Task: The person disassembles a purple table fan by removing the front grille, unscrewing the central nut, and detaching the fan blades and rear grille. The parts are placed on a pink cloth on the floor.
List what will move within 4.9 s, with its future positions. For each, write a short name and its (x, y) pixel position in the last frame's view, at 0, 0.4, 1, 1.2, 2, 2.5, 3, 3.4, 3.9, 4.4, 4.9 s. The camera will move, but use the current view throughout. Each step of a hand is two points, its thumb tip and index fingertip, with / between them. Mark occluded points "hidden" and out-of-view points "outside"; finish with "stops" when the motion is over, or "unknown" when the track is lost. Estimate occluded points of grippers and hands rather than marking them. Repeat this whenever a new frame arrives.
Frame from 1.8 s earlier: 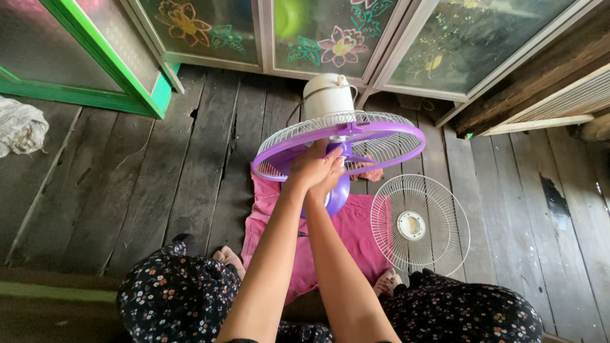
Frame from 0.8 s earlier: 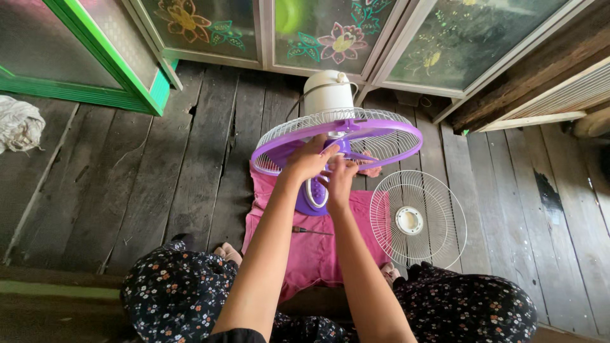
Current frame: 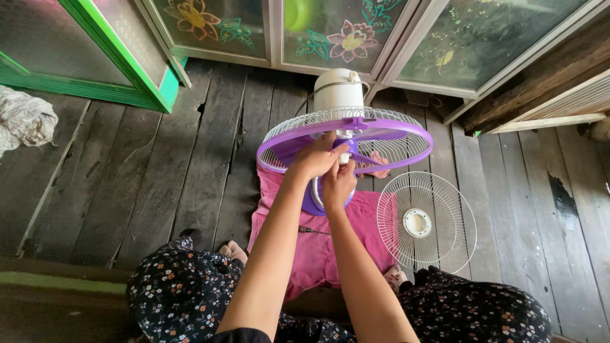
left hand: (346, 146)/(333, 131) (340, 146)/(335, 143) (343, 144)/(335, 141) (343, 145)/(335, 142) (340, 146)/(333, 144) (341, 146)/(332, 146) stops
right hand: (337, 158)/(338, 165) (352, 154)/(332, 166) (340, 158)/(341, 162) (348, 162)/(332, 163) (337, 172)/(345, 161) (335, 172)/(336, 167) (338, 178)/(347, 158) (327, 179)/(329, 168) (335, 179)/(342, 157) (329, 179)/(334, 172) (328, 170)/(344, 158)

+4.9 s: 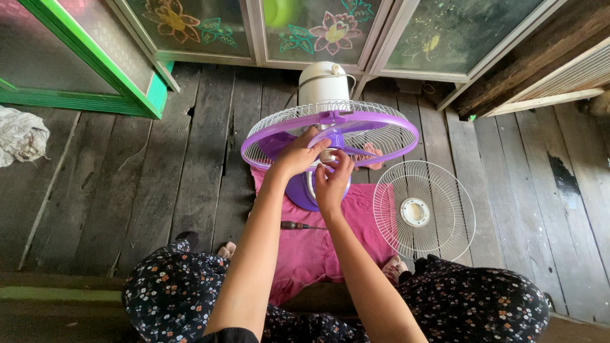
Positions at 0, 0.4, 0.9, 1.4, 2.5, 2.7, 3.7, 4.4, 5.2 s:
white blade cap nut: (328, 155) (325, 157) (323, 157) (319, 155) stops
left hand: (328, 141)/(319, 141) (328, 151)/(317, 134) (325, 154)/(319, 132) (307, 153)/(315, 160) (306, 154)/(323, 158) (306, 154)/(320, 156) (315, 155)/(316, 156) stops
right hand: (319, 164)/(334, 151) (324, 159)/(326, 158) (328, 158)/(319, 159) (332, 161)/(321, 165) (347, 162)/(347, 153) (347, 160)/(349, 146) (360, 152)/(362, 146) stops

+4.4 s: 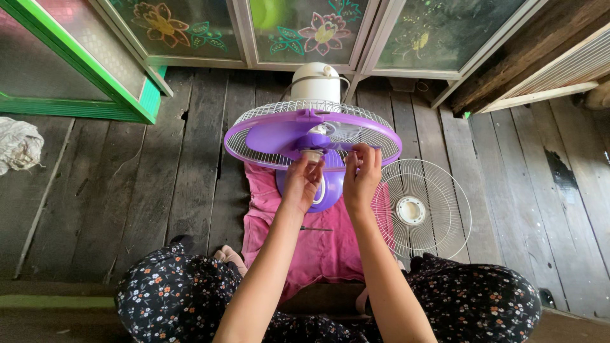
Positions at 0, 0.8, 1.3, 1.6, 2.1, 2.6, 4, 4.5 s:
left hand: (304, 155)/(311, 155) (304, 153)/(312, 153) (299, 153)/(308, 153) (301, 155)/(310, 155) (306, 158)/(300, 157) (304, 156)/(311, 155) (292, 158)/(299, 157) (311, 159)/(303, 157)
right hand: (352, 153)/(354, 147) (351, 153)/(354, 147) (350, 154)/(353, 148) (351, 154)/(354, 148) (349, 154)/(352, 148) (350, 155)/(353, 149) (352, 165)/(353, 161) (352, 166)/(353, 162)

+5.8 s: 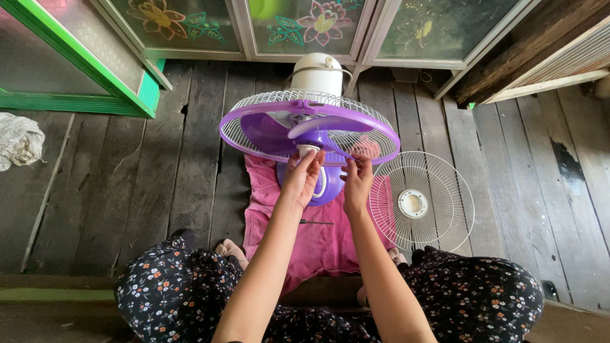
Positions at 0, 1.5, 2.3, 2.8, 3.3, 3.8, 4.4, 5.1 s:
white blade cap nut: (307, 152) (316, 176) (363, 178) (367, 177) (364, 183) (353, 188) (362, 179) (362, 179)
white wire front grille: (415, 203) (415, 203) (410, 193) (427, 170) (434, 168) stops
crumpled salmon-pink rag: (365, 148) (365, 148) (365, 148) (365, 148) (365, 148) (365, 148) (373, 191) (421, 229)
left hand: (311, 152)/(310, 148) (311, 170)/(307, 169) (347, 186)/(344, 187) (355, 190)/(348, 190) (348, 208)/(349, 200) (341, 212)/(341, 205) (334, 208)/(335, 204) (294, 174)/(293, 170)
right hand: (351, 159)/(352, 156) (347, 174)/(357, 161) (394, 225)/(390, 229) (415, 203)/(415, 208) (356, 197)/(358, 194) (354, 178)/(353, 164) (391, 196)/(391, 198) (384, 191)/(383, 188)

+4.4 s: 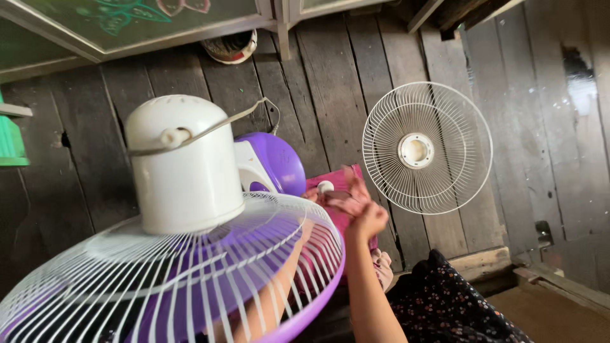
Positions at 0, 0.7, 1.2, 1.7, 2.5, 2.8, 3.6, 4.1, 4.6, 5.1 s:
purple three-blade fan propeller: (195, 276) (195, 276) (184, 264) (192, 230) (185, 266) (184, 277) (181, 327) (249, 341) (364, 231) (373, 152)
crumpled salmon-pink rag: (349, 197) (414, 221) stops
left hand: (306, 211)/(307, 204) (230, 219)/(229, 209) (204, 241)/(151, 219) (215, 213)/(184, 193) (209, 229)/(170, 213) (212, 235)/(178, 219) (213, 257)/(183, 246) (257, 279)/(239, 273) (305, 266)/(306, 251) (295, 210)/(290, 198)
right hand: (372, 203)/(373, 205) (359, 212)/(358, 206) (243, 238)/(250, 216) (248, 211)/(245, 191) (250, 228)/(244, 206) (250, 236)/(245, 215) (248, 258)/(246, 243) (294, 273)/(293, 263) (382, 221)/(383, 217) (383, 166)/(379, 159)

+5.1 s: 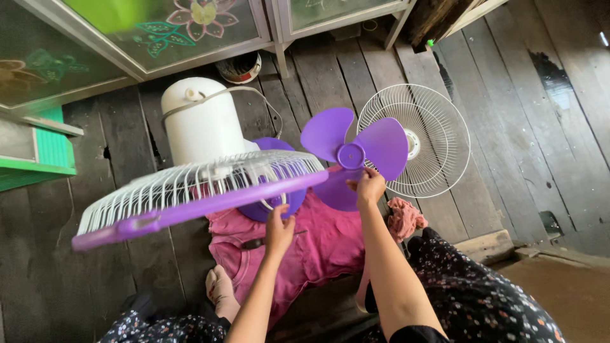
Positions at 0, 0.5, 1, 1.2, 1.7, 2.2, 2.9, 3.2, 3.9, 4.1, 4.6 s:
purple and white table fan: (214, 170) (211, 182) (212, 180) (203, 184) (190, 178) (191, 171) (198, 177) (202, 175) (188, 169) stops
purple three-blade fan propeller: (351, 156) (319, 133) (312, 134) (306, 134) (308, 132) (314, 130) stops
large pink cloth: (305, 243) (305, 243) (305, 243) (305, 243) (305, 243) (319, 234) (322, 226) (284, 257) stops
left hand: (292, 215)/(286, 205) (274, 184)/(252, 178) (265, 171)/(242, 172) (258, 172)/(237, 175) (249, 170)/(231, 174) (246, 170)/(230, 174) (245, 180)/(224, 187) (249, 181)/(226, 181) (247, 215)/(236, 203) (224, 218)/(215, 206) (92, 224)/(13, 199)
right hand: (366, 172)/(363, 167) (336, 148)/(332, 144) (332, 149)/(325, 145) (325, 148)/(320, 144) (318, 150)/(318, 142) (334, 190)/(329, 181) (345, 187)/(345, 174) (343, 195)/(343, 176) (287, 211)/(285, 204) (256, 202)/(257, 197) (215, 160)/(237, 150)

